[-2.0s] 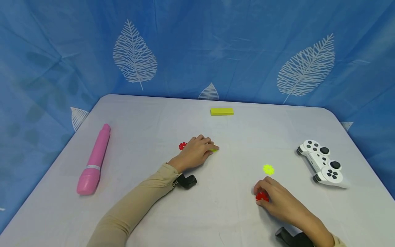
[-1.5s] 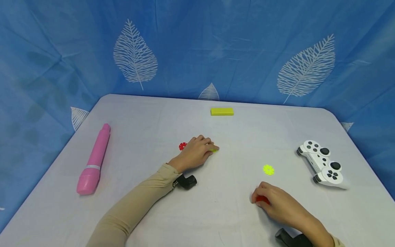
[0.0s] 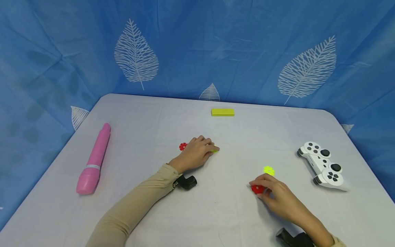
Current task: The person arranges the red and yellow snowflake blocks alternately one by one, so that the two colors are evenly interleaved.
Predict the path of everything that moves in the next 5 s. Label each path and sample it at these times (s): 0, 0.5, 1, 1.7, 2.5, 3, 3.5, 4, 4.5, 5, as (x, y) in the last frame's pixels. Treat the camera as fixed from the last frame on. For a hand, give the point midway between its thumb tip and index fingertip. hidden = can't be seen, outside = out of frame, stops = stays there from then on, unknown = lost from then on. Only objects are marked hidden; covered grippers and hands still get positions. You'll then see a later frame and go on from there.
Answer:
red snowflake block: (257, 189) (251, 187) (240, 168) (223, 148) stops
left hand: (217, 152) (217, 152) (217, 151) (217, 151) (216, 151) (216, 150) (216, 151) (217, 149) (218, 149) (229, 151)
right hand: (256, 191) (249, 190) (238, 171) (222, 149) (223, 148) (221, 148) (223, 148) (226, 149) (240, 158) (259, 166)

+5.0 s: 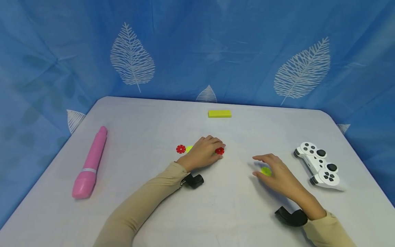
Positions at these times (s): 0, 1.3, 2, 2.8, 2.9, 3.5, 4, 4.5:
yellow snowflake block: (266, 172) (265, 171) (264, 171) (262, 176) (262, 176) (261, 176) (256, 173) (254, 168)
right hand: (255, 167) (268, 173) (268, 173) (258, 177) (258, 177) (257, 178) (255, 174) (253, 169)

